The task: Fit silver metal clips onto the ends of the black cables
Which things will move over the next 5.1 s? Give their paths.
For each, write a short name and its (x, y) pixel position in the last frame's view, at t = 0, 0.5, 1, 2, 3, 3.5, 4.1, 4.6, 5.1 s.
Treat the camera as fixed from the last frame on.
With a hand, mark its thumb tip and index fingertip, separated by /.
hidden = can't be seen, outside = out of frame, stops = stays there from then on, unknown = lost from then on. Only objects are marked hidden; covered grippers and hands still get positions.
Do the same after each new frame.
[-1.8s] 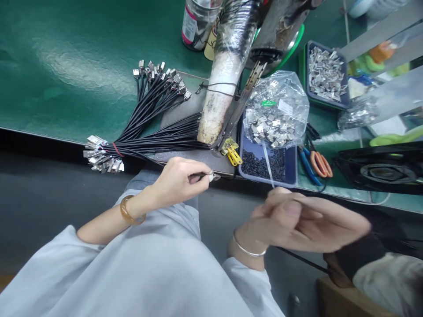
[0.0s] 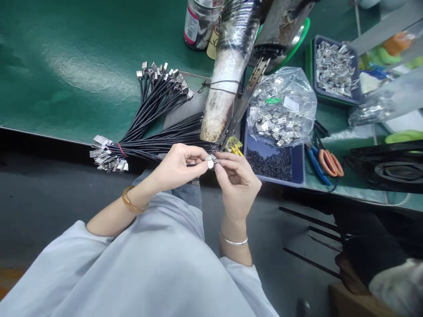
black cable with silver metal ends: (198, 161) (197, 166) (196, 163) (201, 154) (201, 156) (202, 156) (201, 158) (201, 156) (200, 173)
left hand: (211, 166)/(208, 172) (212, 174)/(210, 181) (209, 169)/(204, 173) (214, 154)/(216, 160) (212, 156)/(219, 161) (215, 157)/(221, 162) (214, 159)/(218, 161) (213, 157)/(218, 159) (212, 181)/(210, 186)
right hand: (215, 163)/(212, 163) (213, 169)/(211, 168) (227, 172)/(230, 174) (220, 162)/(221, 166) (222, 160)/(221, 163) (222, 163)/(220, 167) (221, 162)/(220, 167) (218, 160)/(218, 165) unknown

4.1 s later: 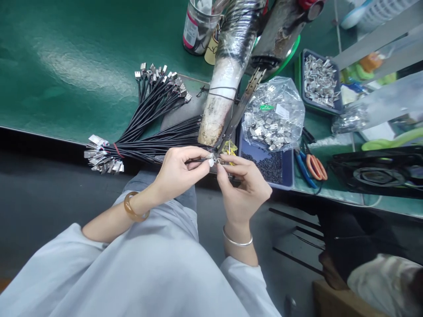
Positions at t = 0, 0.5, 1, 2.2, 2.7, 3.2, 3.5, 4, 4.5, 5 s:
black cable with silver metal ends: (199, 160) (198, 158) (197, 176) (200, 171) (200, 176) (198, 165) (200, 162) stops
left hand: (212, 162)/(215, 164) (210, 160)/(215, 162) (209, 184)/(207, 188) (204, 170)/(203, 180) (205, 173)/(205, 183) (207, 167)/(211, 174) (210, 162)/(213, 170) (211, 157)/(216, 165) (209, 164)/(214, 170) (208, 162)/(213, 170)

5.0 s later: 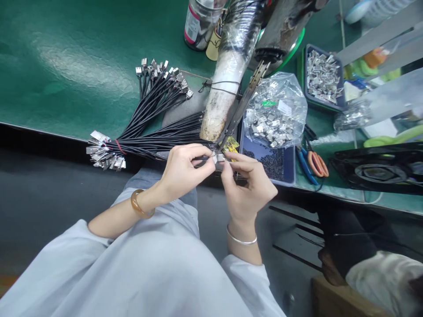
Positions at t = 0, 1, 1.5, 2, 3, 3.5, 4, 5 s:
black cable with silver metal ends: (204, 158) (205, 156) (204, 166) (187, 178) (197, 171) (197, 159) stops
left hand: (210, 158)/(214, 166) (214, 155)/(220, 160) (209, 166)/(214, 173) (198, 179)/(199, 182) (205, 174)/(205, 179) (210, 167)/(207, 168) (209, 164)/(202, 177) (208, 163)/(203, 174)
right hand: (224, 164)/(224, 167) (224, 156)/(223, 164) (252, 184)/(255, 177) (276, 143)/(281, 151) (267, 155)/(266, 165) (223, 165)/(221, 168) (216, 164)/(214, 162) (212, 162)/(210, 166)

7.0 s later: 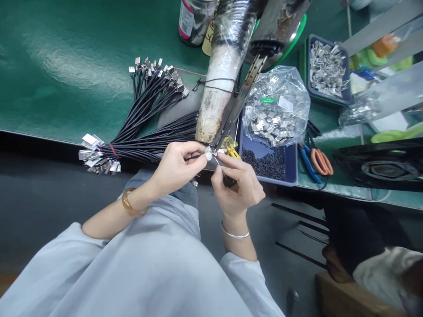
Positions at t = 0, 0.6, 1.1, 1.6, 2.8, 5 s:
black cable with silver metal ends: (196, 154) (197, 156) (197, 156) (197, 156) (194, 160) (197, 173)
left hand: (209, 156)/(212, 161) (208, 158)/(212, 164) (209, 157)/(215, 162) (210, 159)/(219, 164) (208, 161)/(210, 164) (211, 180)/(206, 187)
right hand: (215, 166)/(213, 174) (217, 163)/(218, 168) (218, 161)/(218, 166) (218, 164)/(217, 170) (216, 163)/(218, 170) (264, 145)/(266, 149)

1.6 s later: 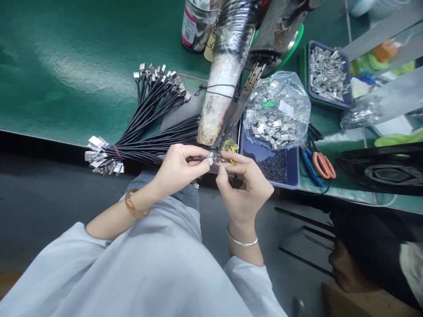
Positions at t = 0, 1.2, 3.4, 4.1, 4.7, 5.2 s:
black cable with silver metal ends: (199, 158) (196, 161) (198, 175) (195, 166) stops
left hand: (211, 161)/(220, 166) (210, 163)/(211, 166) (212, 182)/(207, 188) (203, 169)/(200, 174) stops
right hand: (220, 166)/(219, 172) (218, 165)/(219, 172) (266, 148)/(267, 152) (281, 155)/(280, 158) (218, 164)/(215, 169) (216, 165)/(213, 171)

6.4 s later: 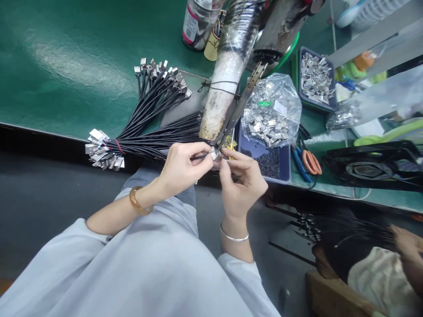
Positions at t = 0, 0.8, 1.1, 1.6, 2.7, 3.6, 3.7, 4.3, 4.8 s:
black cable with silver metal ends: (202, 156) (202, 155) (204, 155) (202, 158) (200, 172) (200, 161) (200, 158) (199, 160) (196, 164)
left hand: (211, 155)/(212, 163) (210, 154)/(214, 161) (211, 150)/(214, 159) (210, 154)/(214, 161) (198, 174)/(194, 183) (213, 164)/(209, 172) (214, 163)/(209, 171) (211, 163)/(206, 174) (211, 172)/(206, 180)
right hand: (222, 161)/(224, 165) (218, 160)/(217, 164) (220, 153)/(219, 158) (219, 158)/(217, 165) (254, 148)/(261, 151) (229, 161)/(225, 165) (223, 161)/(221, 164) (213, 164)/(212, 164) (213, 166)/(212, 166)

